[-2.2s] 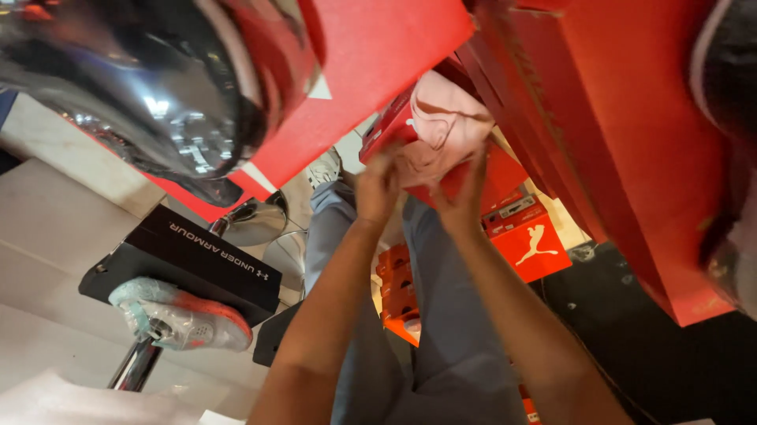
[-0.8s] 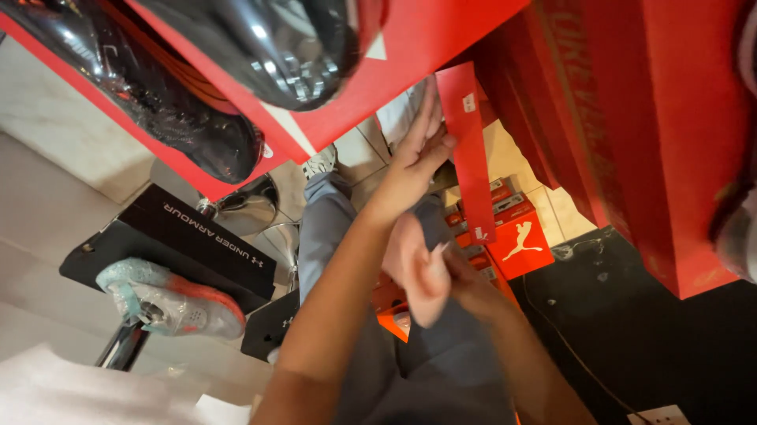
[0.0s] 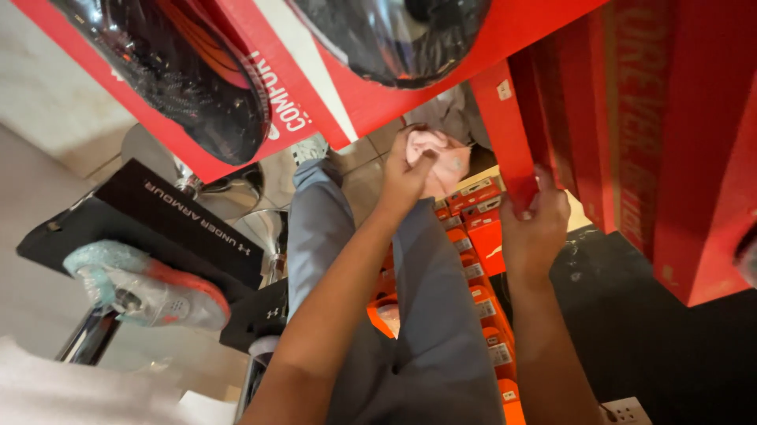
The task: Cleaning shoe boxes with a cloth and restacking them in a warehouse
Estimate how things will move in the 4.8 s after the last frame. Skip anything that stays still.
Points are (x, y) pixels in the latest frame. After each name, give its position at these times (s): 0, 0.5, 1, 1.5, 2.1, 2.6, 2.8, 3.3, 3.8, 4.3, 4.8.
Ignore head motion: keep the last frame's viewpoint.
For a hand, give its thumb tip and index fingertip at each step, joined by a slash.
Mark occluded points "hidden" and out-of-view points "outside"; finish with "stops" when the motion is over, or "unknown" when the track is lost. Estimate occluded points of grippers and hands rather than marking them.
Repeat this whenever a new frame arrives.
pink cloth: (439, 159) (480, 145) (494, 154) (485, 115) (338, 245) (409, 139) (390, 151) (417, 249) (513, 280) (532, 286) (577, 290)
red Puma shoe box: (479, 130) (476, 136) (473, 136) (466, 134) (442, 135) (443, 128) (445, 136) (474, 229) (569, 263) (577, 271) (599, 276)
left hand: (438, 151)/(427, 123) (473, 141)/(464, 109) (510, 168)/(492, 125) (506, 135)/(488, 98) (364, 216)/(354, 233) (410, 107)/(389, 91) (413, 107)/(377, 89) (445, 219)/(431, 198) (557, 260)/(546, 235) (571, 267)/(563, 251) (614, 266)/(604, 245)
right hand: (508, 198)/(539, 167) (521, 198)/(544, 164) (521, 191)/(550, 163) (515, 205)/(547, 171) (416, 208)/(438, 173) (460, 190)/(493, 186) (475, 189)/(472, 179) (517, 266)/(529, 245) (650, 314)/(622, 285) (641, 313)/(622, 296) (683, 311)/(687, 319)

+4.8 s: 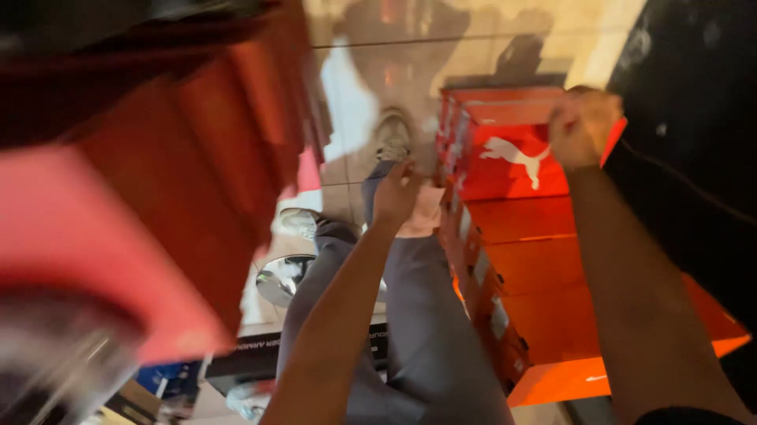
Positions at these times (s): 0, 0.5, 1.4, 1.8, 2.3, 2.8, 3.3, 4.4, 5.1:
pink cloth: (422, 210) (354, 209) (318, 175) (331, 184) (332, 196) (315, 180) (326, 136) hidden (323, 147)
red Puma shoe box: hidden hidden (345, 142) (338, 154) (333, 158) (320, 149) (340, 153) hidden (335, 167)
left hand: (419, 175)/(413, 163) (337, 184)/(337, 186) (270, 158)/(269, 164) (307, 166)/(304, 167) (314, 180)/(299, 174) (292, 171)/(282, 175) (342, 177)/(335, 174) (334, 206)/(329, 203) (317, 189)/(321, 188)
right hand: (561, 108)/(571, 111) (433, 154)/(434, 142) (387, 134)/(394, 125) (380, 156)/(389, 141) (372, 154)/(390, 128) (387, 133)/(400, 108) (324, 133)/(327, 128) (331, 124)/(331, 107) (318, 156)/(319, 125)

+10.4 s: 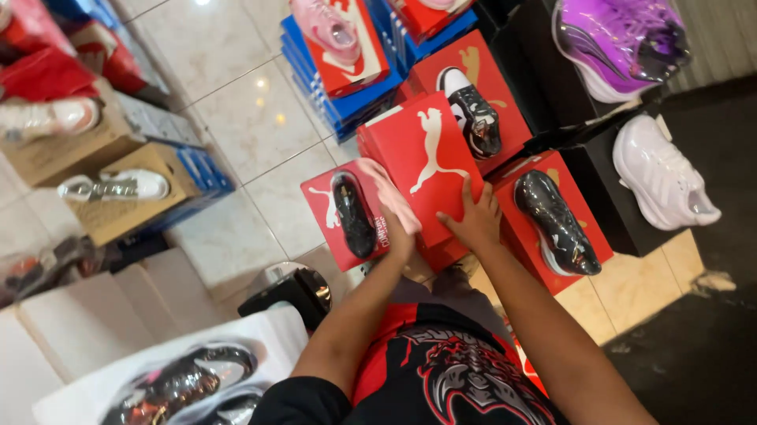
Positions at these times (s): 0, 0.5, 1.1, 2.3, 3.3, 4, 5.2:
pink cloth: (390, 195) (437, 230) (425, 275) (498, 78) (520, 170) (419, 196) (451, 207)
red Puma shoe box: (423, 165) (423, 156) (425, 148) (478, 126) (488, 142) (500, 143) (497, 147)
white tissue paper: hidden hidden hidden (515, 112) (515, 112) (515, 112) (481, 150)
left hand: (381, 203)/(388, 196) (440, 243)/(424, 211) (413, 203)/(395, 191) (522, 89)/(504, 64) (516, 194)/(545, 171) (404, 182)/(426, 187) (456, 192)/(462, 170)
right hand: (436, 214)/(466, 179) (445, 249)/(442, 223) (432, 265)/(428, 249) (583, 168)/(590, 139) (583, 211)/(593, 165) (548, 222)/(577, 172) (571, 196)/(588, 160)

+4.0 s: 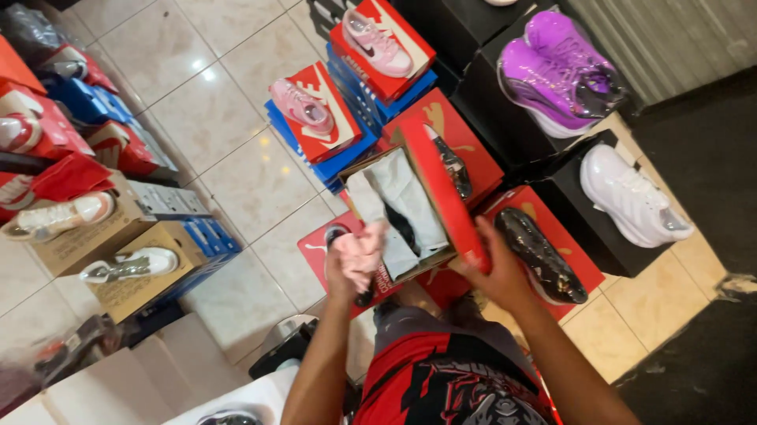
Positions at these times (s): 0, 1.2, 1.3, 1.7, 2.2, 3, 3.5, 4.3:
pink cloth: (362, 253) (390, 259) (391, 246) (383, 258) (361, 287) (333, 295) (377, 225) outside
red Puma shoe box: (408, 207) (414, 207) (414, 201) (417, 205) (415, 208) (406, 218) (430, 235) outside
left hand: (348, 243)/(367, 245) (392, 245)/(395, 225) (386, 241)/(390, 224) (387, 245)/(387, 229) (386, 253)/(369, 271) (331, 265)/(336, 269) (390, 204)/(379, 199) outside/(597, 378)
right hand: (458, 266)/(474, 221) (478, 239)/(487, 207) (475, 240)/(484, 208) (470, 240)/(479, 208) (468, 241)/(477, 210) (408, 295)/(399, 259) (457, 262)/(469, 273) outside

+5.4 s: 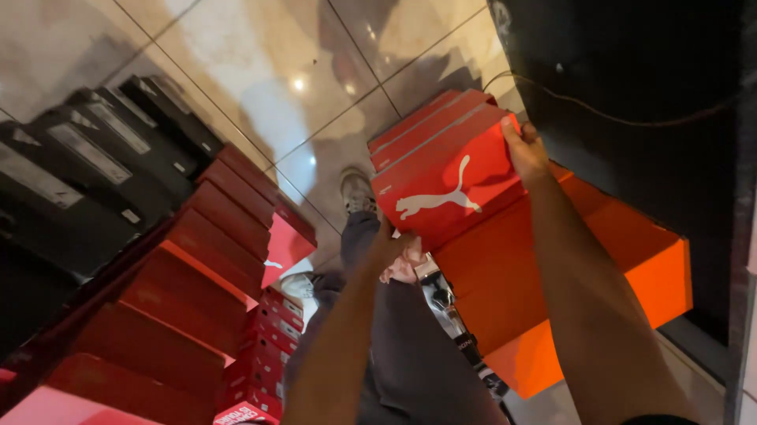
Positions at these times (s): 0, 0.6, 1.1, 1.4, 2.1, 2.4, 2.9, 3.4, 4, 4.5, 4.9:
pink cloth: (405, 262) (405, 271) (377, 340) (374, 358) (430, 261) (425, 262) (417, 265) (408, 267) outside (214, 331) (141, 364)
red Puma shoe box: (450, 183) (583, 191) (583, 191) (583, 191) (583, 191) (583, 191) (583, 191) (583, 191) (583, 191) hidden hidden
red Puma shoe box: outside outside outside outside (384, 247) (382, 248) (379, 250) (375, 252) (199, 416) (136, 344) (108, 374)
left hand: (416, 237)/(391, 201) (409, 241)/(391, 221) (369, 307)/(386, 317) (333, 360)/(342, 345) (381, 271)/(379, 267) (392, 261)/(388, 257) (390, 256)/(383, 252) (381, 262)/(368, 259) outside/(150, 413) (116, 365)/(91, 364) (161, 376)/(140, 382)
right hand: (509, 118)/(517, 130) (504, 129)/(524, 112) (361, 357)/(361, 340) (367, 346)/(375, 319) (408, 242)/(421, 246) (433, 221)/(443, 225) (453, 214)/(464, 215) (390, 252)/(406, 268) (265, 416)/(270, 376) (178, 325)/(184, 289) (146, 347)/(117, 340)

